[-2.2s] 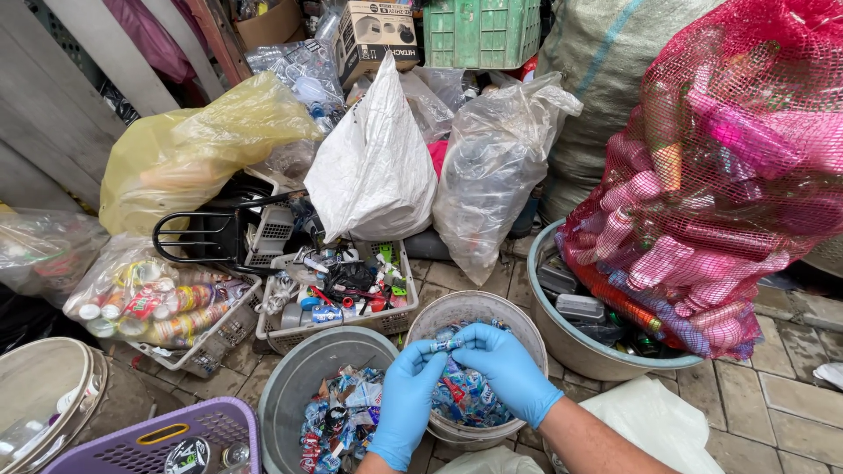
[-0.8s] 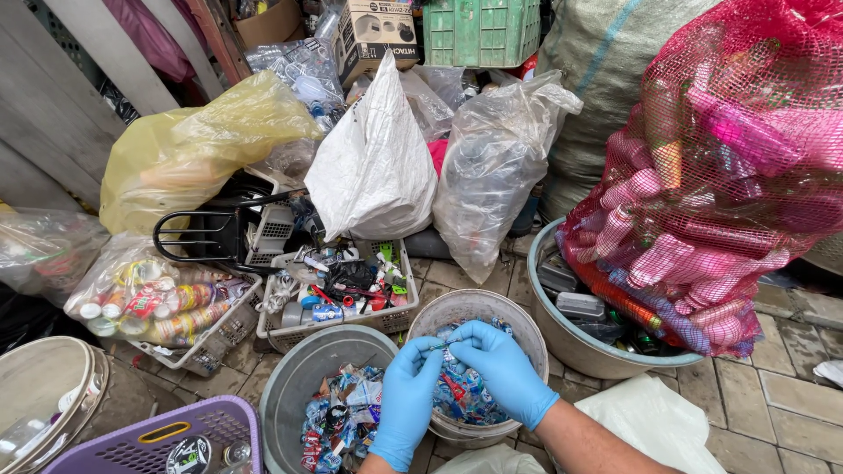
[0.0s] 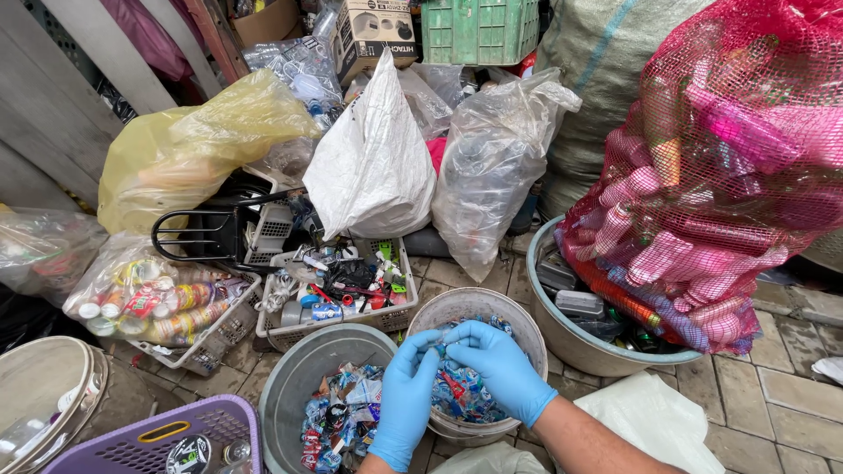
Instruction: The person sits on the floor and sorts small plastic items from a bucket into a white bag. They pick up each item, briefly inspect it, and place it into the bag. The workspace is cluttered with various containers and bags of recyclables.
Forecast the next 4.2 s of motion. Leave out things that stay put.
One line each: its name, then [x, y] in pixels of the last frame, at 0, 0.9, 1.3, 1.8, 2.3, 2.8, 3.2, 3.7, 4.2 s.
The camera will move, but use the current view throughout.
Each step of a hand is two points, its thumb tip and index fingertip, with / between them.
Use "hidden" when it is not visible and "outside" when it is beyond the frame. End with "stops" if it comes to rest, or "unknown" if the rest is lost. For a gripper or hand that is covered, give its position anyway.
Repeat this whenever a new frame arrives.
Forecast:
blue plastic wrapper: [441, 346] [445, 346] [435, 347] [436, 346] [441, 345] [438, 347] [439, 353] [425, 428] outside
left hand: [434, 353]/[445, 337] [444, 354]/[444, 352] [430, 349]/[433, 354] [436, 350]/[438, 352] [439, 351]/[448, 346] [439, 352]/[445, 350] [431, 364]/[439, 371] [426, 429]/[425, 430] [425, 425]/[427, 416]
right hand: [447, 350]/[440, 341] [453, 350]/[451, 347] [445, 350]/[435, 352] [439, 359]/[433, 345] [446, 347]/[443, 340] [445, 349]/[445, 347] [451, 351]/[449, 359] [432, 452]/[435, 456] outside

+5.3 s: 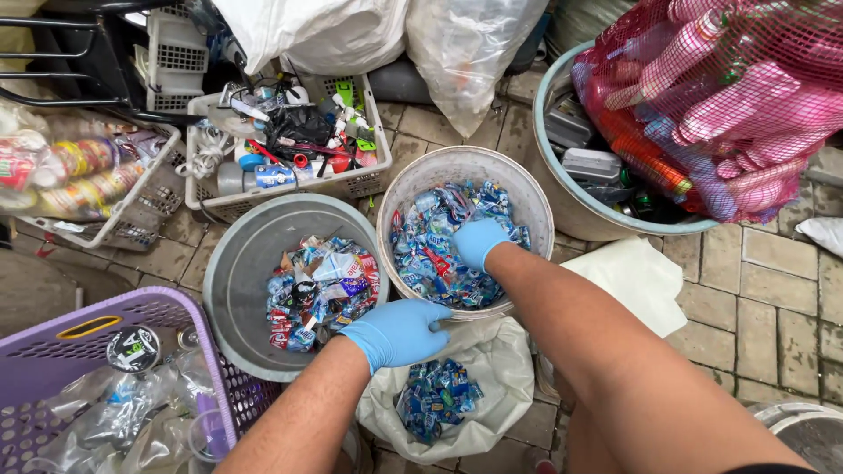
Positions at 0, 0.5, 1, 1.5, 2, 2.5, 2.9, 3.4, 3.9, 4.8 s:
blue plastic wrapper: hidden [455, 217] [517, 291] [503, 242] [489, 226] [490, 239] [500, 233] [491, 237] [498, 236] [487, 241]
left hand: [447, 333]/[451, 323] [430, 283]/[425, 249] [455, 295]/[459, 285] [439, 258]/[412, 230] [466, 251]/[466, 240] [473, 266]/[471, 242] [475, 260]/[482, 251] [481, 262]/[482, 259] [476, 263]/[481, 247] [470, 263]/[470, 244]
right hand: [466, 250]/[469, 251] [474, 226]/[479, 225] [538, 282]/[536, 295] [534, 226]/[534, 247] [504, 227]/[511, 234] [525, 227]/[526, 239] [543, 208]/[553, 243] [520, 223]/[528, 251] [493, 252]/[482, 221] [512, 227]/[504, 233]

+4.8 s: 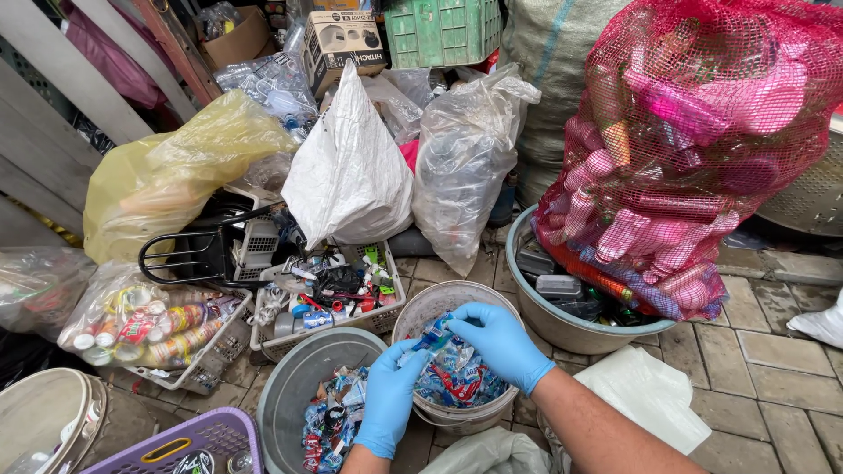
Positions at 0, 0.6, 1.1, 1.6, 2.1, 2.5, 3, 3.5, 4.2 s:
blue plastic wrapper: [436, 336] [436, 334] [438, 331] [435, 334] [427, 341] [426, 351] [428, 357] [428, 338] [436, 335]
left hand: [427, 351]/[430, 341] [431, 351]/[431, 337] [419, 350]/[422, 338] [411, 351]/[418, 340] [423, 353]/[425, 355] [415, 345]/[428, 339] [401, 336]/[428, 331] [428, 349]/[434, 327] [436, 353]/[436, 332]
right hand: [447, 324]/[444, 328] [450, 325]/[452, 323] [451, 327]/[457, 317] [448, 328]/[446, 332] [437, 339]/[435, 333] [425, 358]/[416, 345] [419, 361]/[409, 348] [437, 346]/[431, 350] [440, 342]/[436, 337]

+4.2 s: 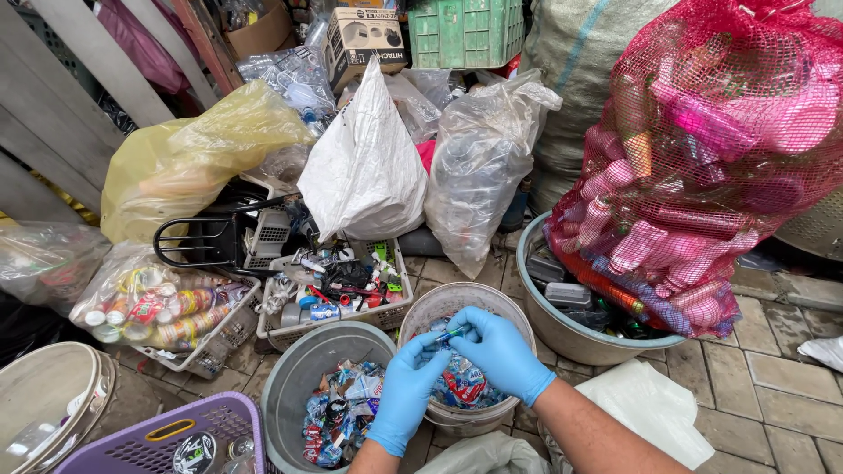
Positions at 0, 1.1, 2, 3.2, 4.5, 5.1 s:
left hand: [447, 352]/[447, 332] [439, 356]/[451, 335] [440, 354]/[442, 348] [443, 427]/[442, 435] [446, 405]/[449, 395] [443, 394]/[443, 381]
right hand: [451, 342]/[448, 336] [448, 349]/[442, 339] [449, 352]/[441, 348] outside [506, 355]/[503, 351] [488, 341]/[492, 343]

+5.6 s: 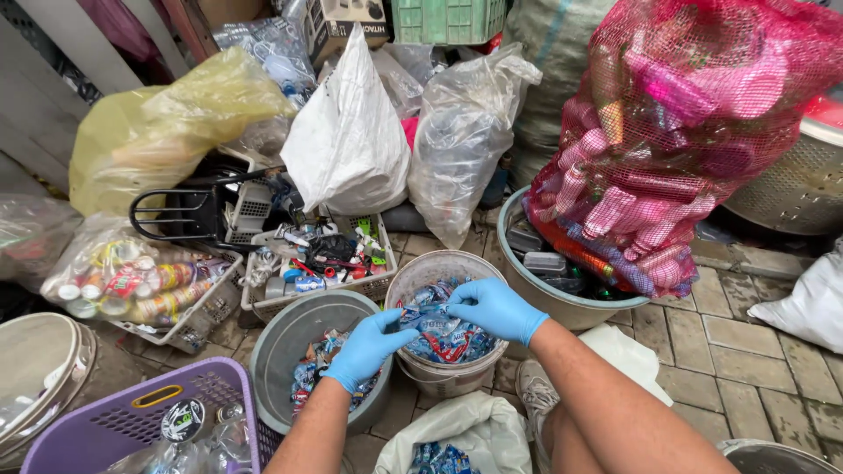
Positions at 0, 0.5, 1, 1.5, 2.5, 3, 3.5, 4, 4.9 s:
blue plastic wrapper: [428, 309] [411, 309] [416, 308] [424, 294] [430, 293] [429, 287] [427, 290] [431, 289] [432, 281]
left hand: [420, 332]/[419, 313] [394, 310]/[398, 319] [408, 310]/[403, 320] [421, 303]/[421, 293] [419, 295]/[430, 284] [428, 294]/[432, 288] [426, 293]/[430, 288] [429, 294]/[433, 285] [431, 290]/[431, 280]
right hand: [452, 305]/[451, 316] [476, 297]/[480, 313] [459, 314]/[470, 321] [432, 301]/[429, 303] [434, 298]/[428, 291] [433, 295]/[430, 282] [433, 295]/[430, 290] [432, 290]/[433, 286] [436, 281]/[433, 281]

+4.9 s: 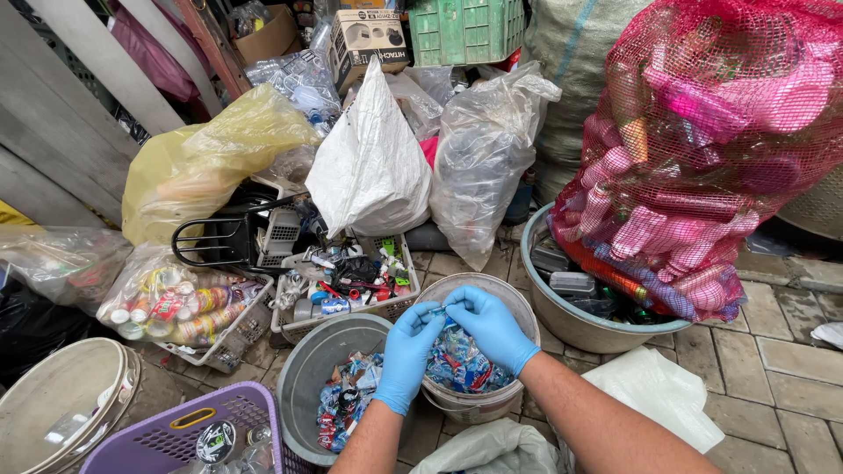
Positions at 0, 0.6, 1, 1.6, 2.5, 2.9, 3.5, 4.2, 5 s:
blue plastic wrapper: [443, 308] [437, 314] [440, 320] [436, 319] [440, 318] [441, 324] [434, 324] [431, 312] [435, 328]
left hand: [442, 318]/[443, 307] [430, 320]/[434, 315] [430, 323]/[440, 322] [431, 324]/[436, 317] [435, 325]/[439, 317] [440, 331]/[442, 332] [432, 325]/[439, 323] [429, 319]/[433, 313] [433, 335]/[435, 341]
right hand: [447, 309]/[444, 309] [451, 312]/[439, 310] [441, 316]/[436, 316] [440, 319]/[434, 320] [441, 324]/[435, 313] [449, 326]/[443, 325] [439, 332]/[431, 322] [437, 317]/[432, 318] [441, 334]/[441, 343]

